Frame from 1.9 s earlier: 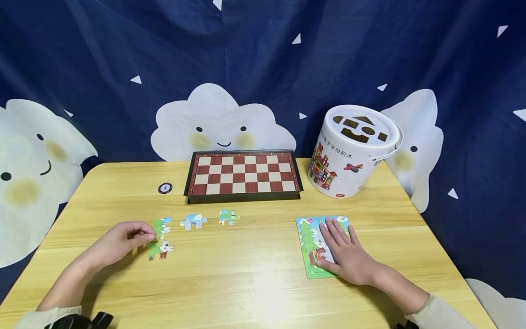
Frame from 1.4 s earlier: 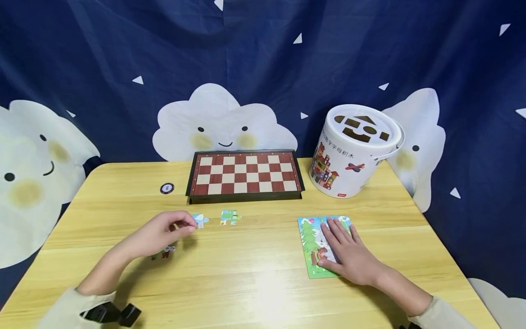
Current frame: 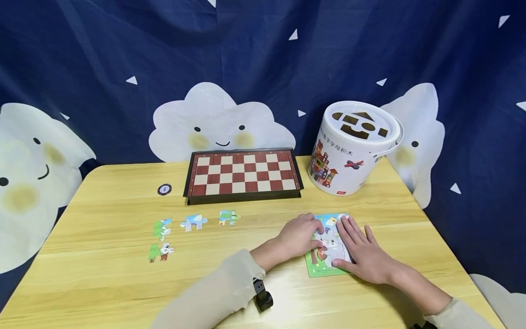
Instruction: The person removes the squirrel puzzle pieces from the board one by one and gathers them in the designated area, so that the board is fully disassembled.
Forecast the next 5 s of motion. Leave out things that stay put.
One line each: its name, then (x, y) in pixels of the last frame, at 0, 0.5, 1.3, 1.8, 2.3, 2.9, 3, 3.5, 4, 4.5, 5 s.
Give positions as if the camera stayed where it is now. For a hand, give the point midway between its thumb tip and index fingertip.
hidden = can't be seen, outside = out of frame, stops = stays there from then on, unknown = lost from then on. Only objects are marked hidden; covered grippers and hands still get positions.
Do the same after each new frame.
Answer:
puzzle piece with gray squirrel face: (330, 241) (330, 241) (331, 242) (331, 242) (331, 241) (312, 236) (305, 234) (265, 233) (224, 230) (190, 239) (192, 243)
left hand: (322, 240) (322, 237) (323, 238) (325, 237) (325, 235) (304, 228) (297, 227) (259, 226) (217, 226) (181, 234) (182, 239)

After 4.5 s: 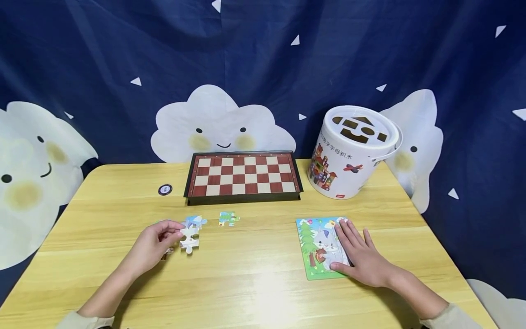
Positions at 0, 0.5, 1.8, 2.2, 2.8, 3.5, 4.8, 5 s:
puzzle piece with gray tail and greenery: hidden hidden (345, 243) (345, 243) (345, 243) (344, 242) (319, 227) (301, 226)
left hand: (181, 233) (182, 239) (296, 235) (324, 242) (334, 246) (336, 245) (309, 230) (291, 228)

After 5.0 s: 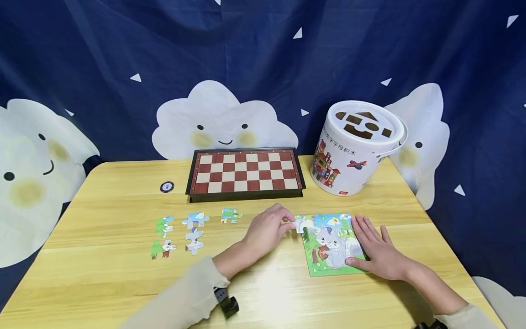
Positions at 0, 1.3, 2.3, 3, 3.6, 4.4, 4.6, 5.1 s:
puzzle piece with gray tail and greenery: (303, 224) (230, 236) (232, 236) (228, 237) stops
left hand: (293, 226) (218, 237) (234, 232) (302, 242) (314, 254) (317, 254) (317, 253) (317, 249)

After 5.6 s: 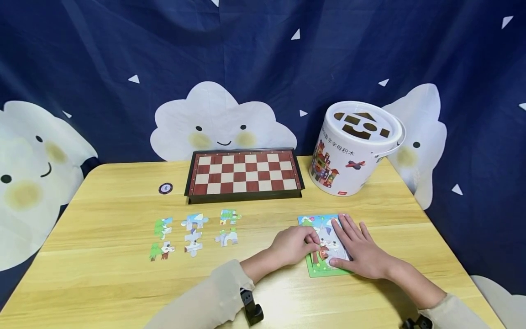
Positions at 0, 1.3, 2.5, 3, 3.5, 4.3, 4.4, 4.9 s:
corner puzzle piece with tree trunk and acorn: (319, 257) (263, 255) (159, 274) (148, 281) stops
left hand: (318, 248) (262, 243) (157, 261) (147, 268) (148, 268) (170, 253) (179, 249) (244, 236)

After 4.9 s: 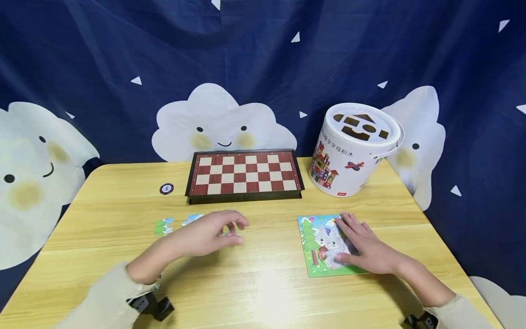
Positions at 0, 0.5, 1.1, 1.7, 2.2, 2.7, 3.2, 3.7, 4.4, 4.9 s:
left hand: (244, 235) (299, 242) (323, 253) (329, 260) (329, 259) (329, 258) (329, 257) (331, 257) (332, 253) (328, 248)
right hand: (336, 239) (345, 241) stops

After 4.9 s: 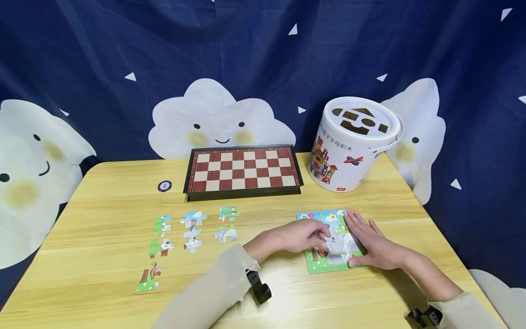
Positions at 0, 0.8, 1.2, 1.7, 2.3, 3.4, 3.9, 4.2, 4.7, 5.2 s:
puzzle piece with gray squirrel body: (335, 245) (284, 241) (253, 250) (206, 257) (191, 266) stops
left hand: (327, 244) (274, 240) (241, 250) (195, 257) (181, 264) (205, 248) (259, 238) (296, 234) (339, 240) (348, 247)

